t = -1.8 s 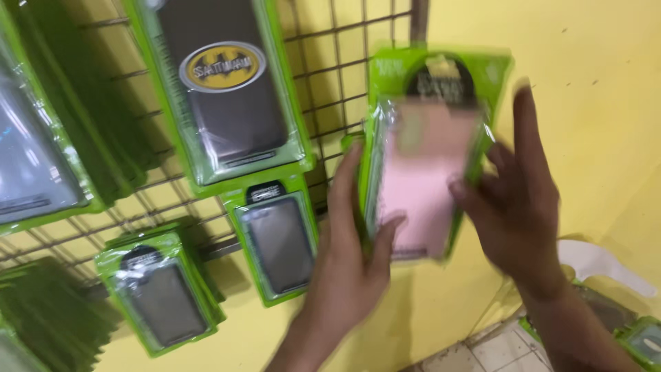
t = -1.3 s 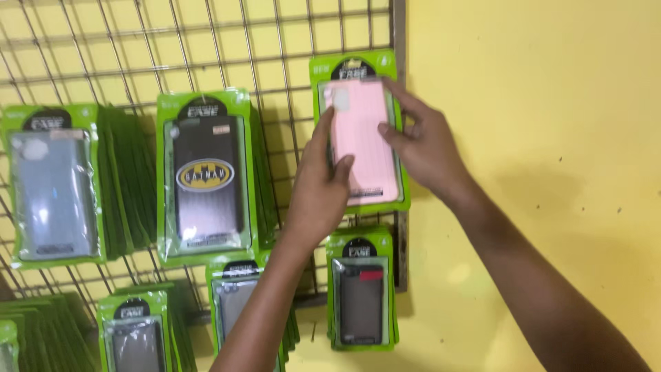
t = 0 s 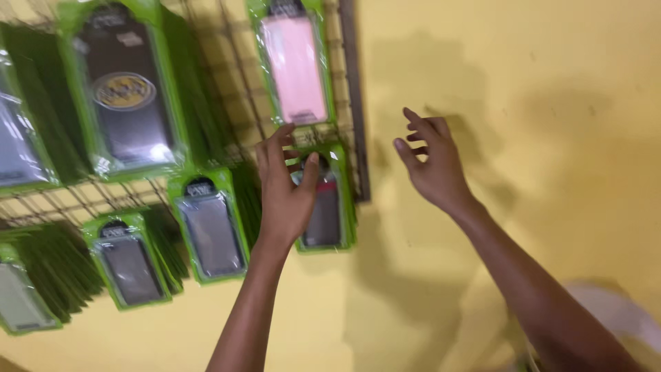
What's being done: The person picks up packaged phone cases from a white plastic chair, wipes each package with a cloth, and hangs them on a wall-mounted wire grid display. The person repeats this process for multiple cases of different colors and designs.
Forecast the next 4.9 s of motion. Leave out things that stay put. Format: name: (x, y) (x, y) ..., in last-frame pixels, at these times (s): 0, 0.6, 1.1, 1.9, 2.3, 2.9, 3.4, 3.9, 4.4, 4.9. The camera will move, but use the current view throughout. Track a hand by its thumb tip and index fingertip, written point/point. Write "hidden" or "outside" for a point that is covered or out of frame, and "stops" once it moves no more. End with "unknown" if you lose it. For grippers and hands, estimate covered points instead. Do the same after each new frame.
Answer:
blue cartoon phone case in green package: outside outside outside outside outside outside outside (642, 362) outside outside
dark gray wiping cloth: hidden (555, 359) (555, 359) (555, 359) (555, 359) (555, 359) outside (648, 319) outside outside
left hand: (314, 160)/(292, 125) outside/(424, 368) outside outside outside outside outside (633, 357)/(643, 350) outside outside
right hand: (397, 144)/(403, 112) outside outside outside outside outside (572, 366)/(575, 363) outside/(637, 300) outside outside

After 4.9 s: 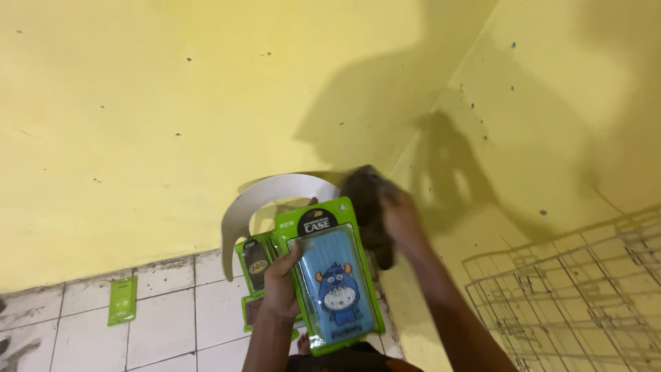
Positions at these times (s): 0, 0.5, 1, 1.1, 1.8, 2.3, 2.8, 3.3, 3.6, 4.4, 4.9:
blue cartoon phone case in green package: (330, 279) (295, 229) (262, 224) (258, 220) (258, 289) (262, 300) outside outside outside outside outside
dark gray wiping cloth: (369, 210) (294, 230) (327, 247) (337, 254) (303, 266) stops
left hand: (294, 242)/(317, 222) (250, 194)/(276, 161) (199, 205)/(228, 179) (193, 217)/(224, 196) (244, 276)/(244, 277) (245, 288)/(246, 286) outside/(250, 371) outside outside outside unknown
right hand: (378, 193)/(372, 178) (294, 273)/(274, 229) (340, 261)/(338, 234) (343, 239)/(342, 229) (309, 262)/(313, 256) (315, 276)/(315, 274) outside outside outside outside unknown

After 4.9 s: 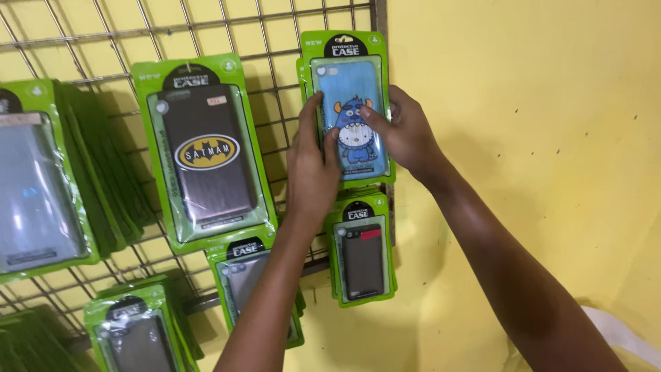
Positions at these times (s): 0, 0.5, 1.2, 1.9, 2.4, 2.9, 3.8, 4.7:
blue cartoon phone case in green package: (349, 112) (332, 93) (326, 93) (276, 134) hidden hidden hidden hidden
left hand: (335, 126)/(318, 88) (321, 112)/(301, 79) (321, 131)/(301, 88) outside/(376, 357) outside outside outside/(550, 359) outside
right hand: (363, 108)/(361, 94) (341, 93)/(357, 81) (342, 117)/(359, 113) outside outside outside outside outside

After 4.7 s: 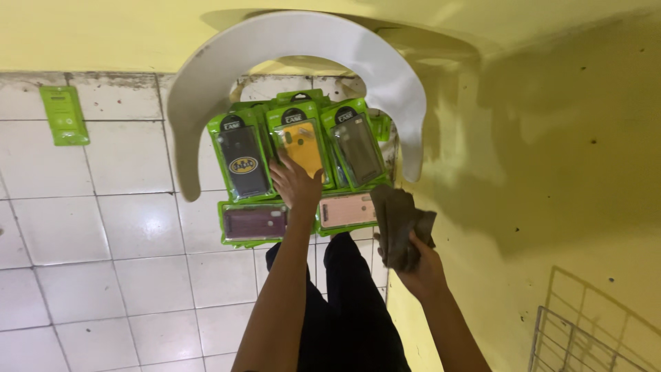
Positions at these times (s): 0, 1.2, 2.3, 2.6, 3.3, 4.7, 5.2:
yellow phone case in green package: (301, 148) (317, 231) (336, 284) (324, 285) (240, 205) (262, 241) (271, 266)
dark gray wiping cloth: (401, 226) (349, 271) outside outside hidden (306, 159) (288, 168)
left hand: (321, 169)/(275, 149) (294, 298)/(288, 220) (326, 371)/(382, 280) outside outside/(167, 187) (236, 243)/(243, 236) (232, 300)/(246, 286)
right hand: (412, 229)/(397, 218) (357, 330)/(376, 282) outside/(444, 354) outside outside (312, 178)/(320, 159) (344, 266)/(331, 247)

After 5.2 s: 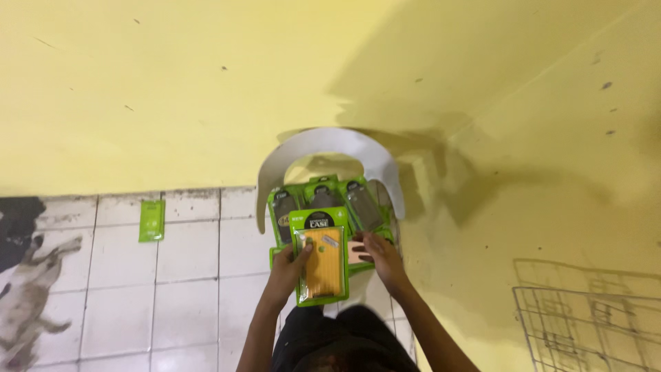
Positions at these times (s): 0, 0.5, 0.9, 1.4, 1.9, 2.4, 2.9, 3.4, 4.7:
yellow phone case in green package: (321, 257) (302, 336) outside outside outside hidden hidden hidden hidden
left hand: (310, 247)/(313, 248) (280, 323)/(289, 324) outside outside outside unknown
right hand: (368, 239)/(359, 237) (325, 312)/(325, 321) (208, 345)/(211, 349) (5, 360)/(18, 368) outside unknown

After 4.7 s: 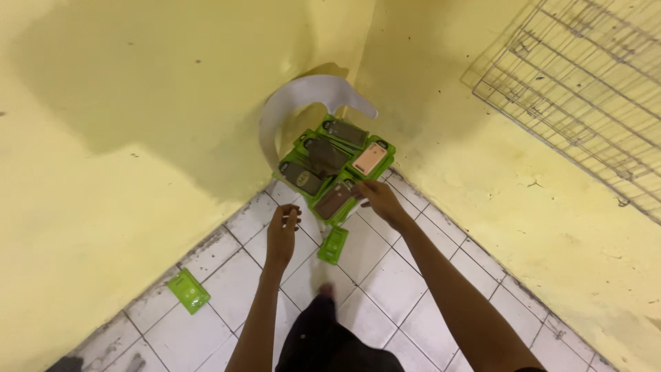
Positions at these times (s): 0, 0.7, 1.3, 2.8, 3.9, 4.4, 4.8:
smoky gray phone case in green package: (344, 132) (344, 132) (344, 133) (326, 153) (336, 138) (336, 128) (354, 110)
dark gray wiping cloth: (324, 157) (324, 157) (324, 157) (353, 99) (370, 100) (383, 81) (372, 59)
left hand: (293, 212)/(298, 211) (350, 141)/(344, 140) (352, 143)/(340, 145) (331, 156)/(310, 158) (340, 140)/(321, 135) (338, 130)/(317, 123) (345, 108)/(336, 104)
right hand: (360, 184)/(353, 190) (368, 134)/(367, 130) (359, 136)/(357, 128) (364, 93)/(363, 90) (382, 87)/(373, 80) (389, 69)/(390, 63) (374, 68)/(375, 60)

